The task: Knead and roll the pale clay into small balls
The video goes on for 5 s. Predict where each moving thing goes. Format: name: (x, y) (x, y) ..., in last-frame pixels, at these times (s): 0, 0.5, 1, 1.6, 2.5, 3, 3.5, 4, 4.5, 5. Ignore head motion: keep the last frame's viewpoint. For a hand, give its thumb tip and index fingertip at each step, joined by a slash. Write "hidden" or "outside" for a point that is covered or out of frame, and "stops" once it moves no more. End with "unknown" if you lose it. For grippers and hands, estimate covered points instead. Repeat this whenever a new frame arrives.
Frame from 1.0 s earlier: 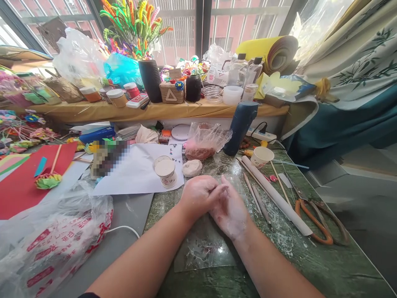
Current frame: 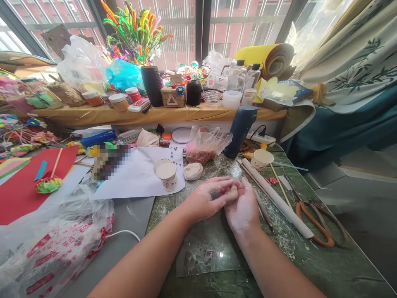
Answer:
pale clay piece: (231, 193) hidden hidden hidden (225, 189) (229, 190) (233, 196) (232, 196) (218, 189) (204, 183)
left hand: (234, 202)/(238, 186) (217, 180)/(213, 196) (225, 192)/(233, 183) (231, 197)/(234, 193) (226, 186)/(219, 171) (228, 195)/(222, 170) (235, 206)/(232, 187) (231, 203)/(232, 183) (238, 206)/(234, 180) unknown
right hand: (240, 174)/(233, 183) (225, 178)/(201, 181) (230, 179)/(226, 177) (229, 175)/(231, 193) (229, 175)/(218, 173) (232, 175)/(220, 175) (238, 172)/(226, 195) (236, 169)/(236, 197) (218, 181)/(224, 203) (211, 199)/(209, 174)

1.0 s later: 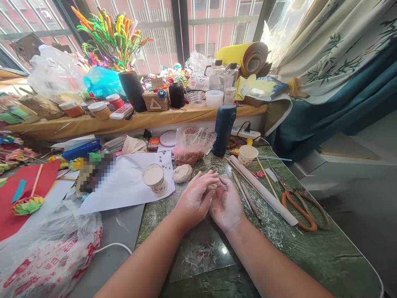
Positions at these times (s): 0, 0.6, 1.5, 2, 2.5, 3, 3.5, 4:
pale clay piece: hidden hidden (213, 190) (216, 191) (219, 196) (218, 196) (204, 191) (189, 186)
left hand: (213, 193)/(220, 183) (219, 197)/(222, 192) (213, 187)/(207, 172) (214, 195)/(209, 171) (222, 205)/(219, 187) (219, 203)/(220, 183) (223, 206)/(221, 179) unknown
right hand: (217, 179)/(212, 178) (215, 175)/(218, 193) (215, 175)/(205, 174) (218, 175)/(205, 176) (223, 172)/(212, 196) (221, 169)/(222, 196) (204, 182)/(212, 203) (196, 202)/(195, 177)

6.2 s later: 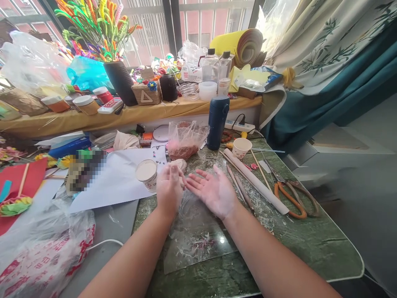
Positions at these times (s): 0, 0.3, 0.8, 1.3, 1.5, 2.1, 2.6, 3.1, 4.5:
pale clay piece: (181, 175) (182, 176) (184, 177) (187, 178) (187, 178) (198, 176) (196, 181) (198, 174) (197, 176)
left hand: (176, 165)/(185, 174) (209, 189)/(216, 178) (218, 208)/(209, 170) unknown
right hand: (214, 165)/(201, 169) (216, 165)/(206, 168) (210, 162)/(210, 180) (212, 167)/(192, 165) (223, 164)/(212, 164) (192, 180)/(194, 165) (192, 180)/(192, 168) (205, 168)/(196, 168) (194, 177)/(193, 172)

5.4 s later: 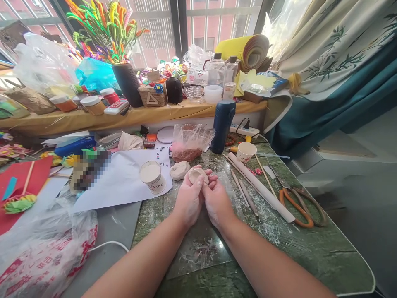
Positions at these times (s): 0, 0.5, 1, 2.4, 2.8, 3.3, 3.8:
pale clay piece: (198, 176) (201, 176) (202, 180) (194, 179) (191, 178) (191, 178) (200, 191)
left hand: (203, 174)/(199, 167) (199, 172)/(204, 165) (208, 178)/(207, 169) (182, 168)/(197, 169) (184, 169)/(197, 168) (188, 167)/(197, 165) (197, 170)/(210, 177)
right hand: (198, 177)/(198, 178) (205, 175)/(199, 175) (208, 174)/(201, 176) (234, 149)/(240, 157) (189, 203)/(186, 180) (196, 206)/(188, 185) (195, 207)/(191, 178)

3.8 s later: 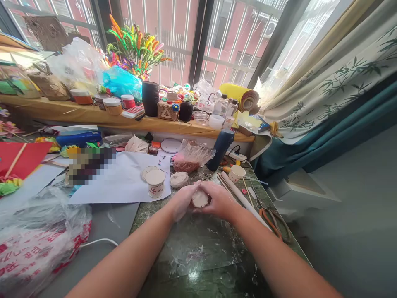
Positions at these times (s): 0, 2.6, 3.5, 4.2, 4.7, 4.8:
pale clay piece: (200, 199) hidden hidden (195, 189) (210, 199) (209, 196)
left hand: (201, 180)/(209, 188) (200, 182)/(200, 179) (224, 222)/(229, 198) (200, 187)/(199, 179) (215, 209)/(216, 187) (210, 200)/(211, 186)

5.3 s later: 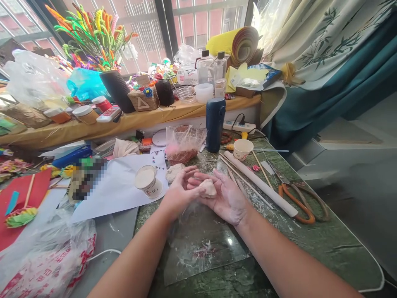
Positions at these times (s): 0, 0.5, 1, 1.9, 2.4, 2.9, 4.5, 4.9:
pale clay piece: (208, 189) (223, 188) (184, 179) (219, 193) (189, 186) hidden hidden (240, 174)
left hand: (205, 189)/(201, 173) (197, 182)/(203, 175) (176, 169)/(185, 173) (215, 209)/(215, 184) (179, 171)/(194, 177) (207, 190)/(206, 199) unknown
right hand: (211, 171)/(198, 177) (226, 160)/(228, 186) unknown

